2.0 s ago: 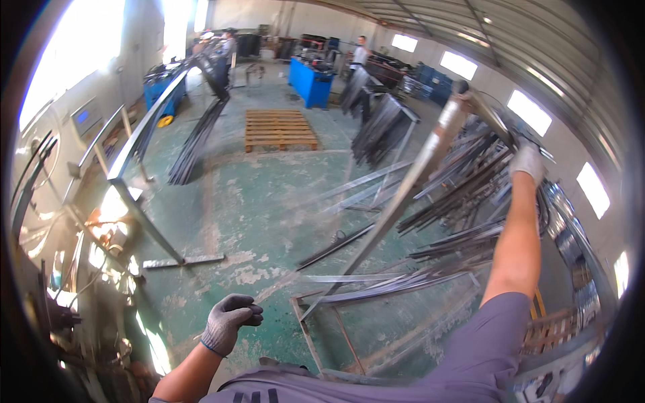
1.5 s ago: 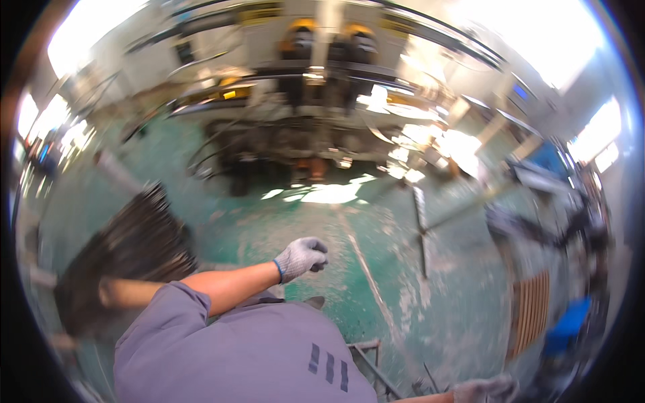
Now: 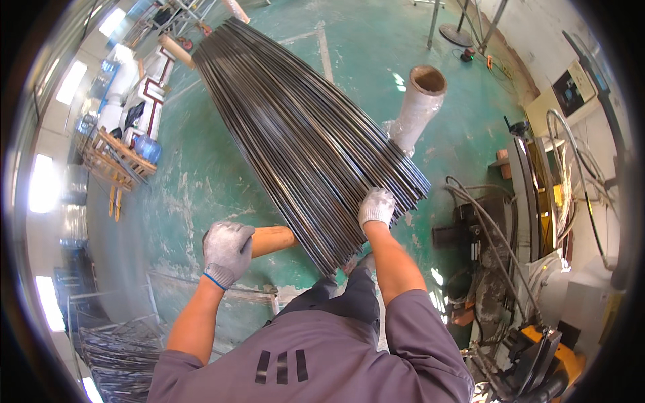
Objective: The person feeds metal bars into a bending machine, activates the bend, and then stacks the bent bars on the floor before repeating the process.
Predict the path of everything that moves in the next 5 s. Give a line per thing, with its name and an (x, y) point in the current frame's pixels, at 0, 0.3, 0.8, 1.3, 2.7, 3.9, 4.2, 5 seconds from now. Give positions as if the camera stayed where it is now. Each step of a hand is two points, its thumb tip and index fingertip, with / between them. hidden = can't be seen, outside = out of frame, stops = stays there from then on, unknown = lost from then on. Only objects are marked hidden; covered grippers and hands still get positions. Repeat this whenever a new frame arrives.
bundle of long metal bars: hidden (304, 122) (305, 120) (302, 120) (368, 229) (499, 317) (509, 323) (504, 319)
left hand: (248, 239)/(250, 236) (247, 235)/(249, 232) (243, 209)/(247, 205) (245, 208)/(245, 207) (402, 256)/(405, 262) (562, 234)/(568, 228) (560, 246)/(566, 241) (564, 286)/(562, 292)
right hand: (373, 196)/(376, 196) (367, 205)/(372, 201) (359, 210)/(373, 201) (345, 215)/(354, 220) outside (510, 400)/(510, 401) (517, 390)/(519, 389) (512, 391)/(512, 389)

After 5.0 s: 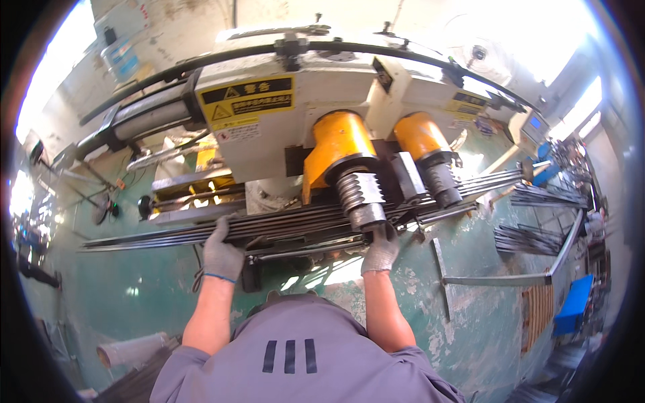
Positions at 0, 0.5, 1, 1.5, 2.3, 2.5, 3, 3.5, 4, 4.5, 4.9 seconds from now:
bundle of long metal bars: (317, 217) (303, 219) (249, 237) (163, 243) (124, 251) (129, 247) (199, 223) (320, 216) (320, 216) (320, 216) (330, 210)
left hand: (217, 221)/(225, 218) (193, 225)/(203, 221) (175, 238)/(187, 227) (91, 254)/(97, 248) (94, 250)/(104, 241) (97, 247)/(107, 240) (96, 251)/(107, 247) (211, 266)/(210, 259) (208, 253)/(218, 252) (189, 245)/(196, 242) (167, 237)/(174, 221)
right hand: (378, 223)/(378, 219) (376, 260)/(375, 260) (357, 267)/(357, 270) (349, 310)/(349, 313) (316, 307)/(315, 307) (318, 310)/(317, 312) (325, 312)/(328, 314) (369, 280)/(368, 279) (353, 284)/(353, 287) (365, 287)/(366, 286) (408, 220)/(406, 214)

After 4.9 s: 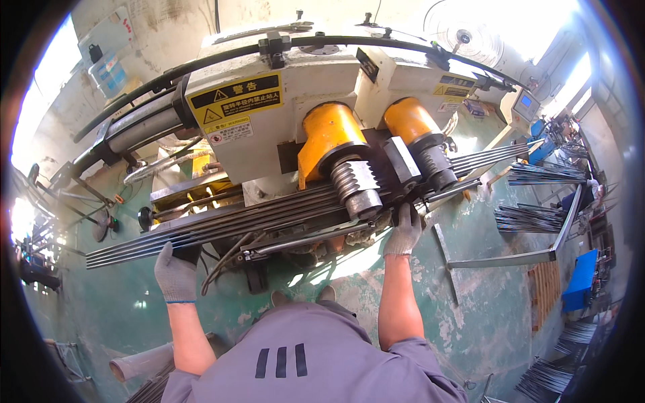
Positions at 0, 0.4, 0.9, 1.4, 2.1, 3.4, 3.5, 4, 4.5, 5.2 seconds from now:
bundle of long metal bars: (328, 201) (348, 193) (380, 189) (379, 185) (390, 180) (385, 192) (382, 193) (385, 192) (400, 201) (480, 368)
left hand: (169, 243)/(175, 228) (104, 178)/(113, 164) (296, 22)/(275, 11) (430, 48)/(419, 33) (417, 83)/(409, 61) (416, 77)/(407, 70) (413, 75)/(395, 58) (387, 66)/(382, 49) (410, 78)/(401, 60) (456, 373)/(456, 366)
right hand: (406, 205)/(404, 200) (418, 179)/(411, 173) (408, 164)/(405, 156) (404, 168)/(403, 160) (410, 171)/(407, 169) (397, 180)/(394, 178) (398, 179)/(392, 180) (395, 177)/(393, 169) (396, 177)/(394, 169) (488, 338)/(486, 338)

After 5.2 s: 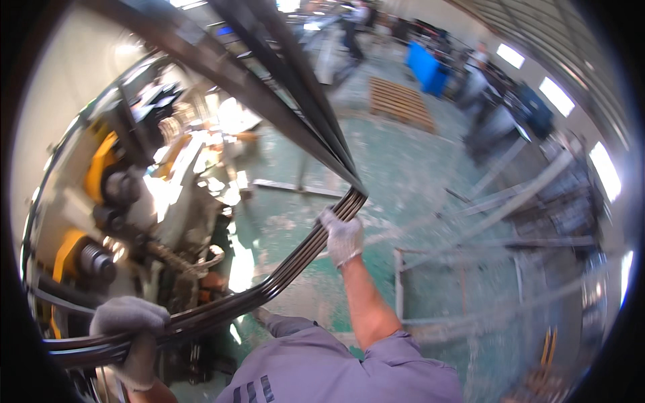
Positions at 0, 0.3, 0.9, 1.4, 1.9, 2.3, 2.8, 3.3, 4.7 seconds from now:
bundle of long metal bars: (302, 257) (490, 249) (597, 219) hidden hidden hidden hidden hidden hidden
left hand: (155, 324)/(147, 317) (311, 287)/(308, 271) (511, 225)/(511, 224) (395, 267)/(390, 264) outside outside outside outside outside
right hand: (325, 211)/(326, 212) (519, 184)/(515, 184) (593, 168)/(595, 158) (565, 156)/(571, 154) (343, 292)/(335, 289) outside outside outside (277, 333)/(280, 328)

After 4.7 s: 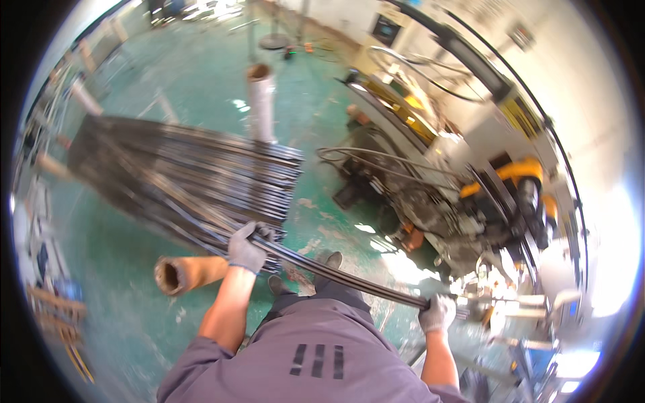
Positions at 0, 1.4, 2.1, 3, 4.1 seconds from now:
bundle of long metal bars: (242, 234) (446, 197) (454, 204) (447, 200) (435, 159)
left hand: (253, 224)/(255, 224) (431, 115)/(431, 115) (430, 107)/(435, 113) (453, 134)/(456, 139) (354, 62)/(362, 66)
right hand: (425, 300)/(430, 305) (516, 232)/(510, 234) (498, 227)/(498, 223) (498, 237)/(488, 236) (442, 272)/(437, 275)

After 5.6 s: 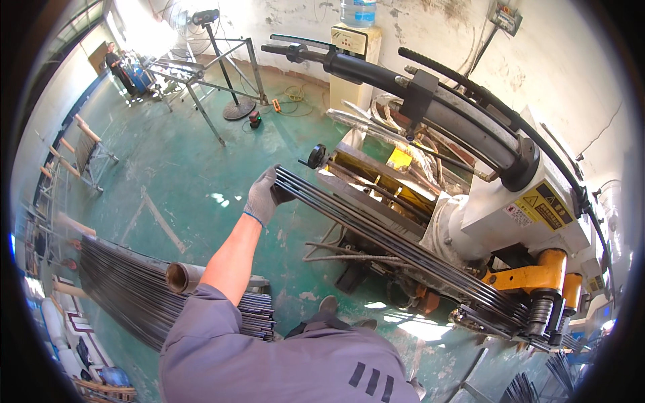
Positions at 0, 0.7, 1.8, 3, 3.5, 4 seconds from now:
bundle of long metal bars: (438, 272) (490, 291) (509, 306) (509, 306) (515, 305) (526, 310)
left hand: (271, 167)/(282, 164) (260, 163)/(272, 161) (402, 278)/(402, 278) (393, 272)/(398, 276) (443, 260)/(451, 250) (471, 243)/(469, 226)
right hand: (418, 375)/(415, 379) (424, 357)/(420, 359) (442, 357)/(437, 360) (497, 339)/(496, 336) (533, 335)/(533, 328) (542, 330)/(536, 321)

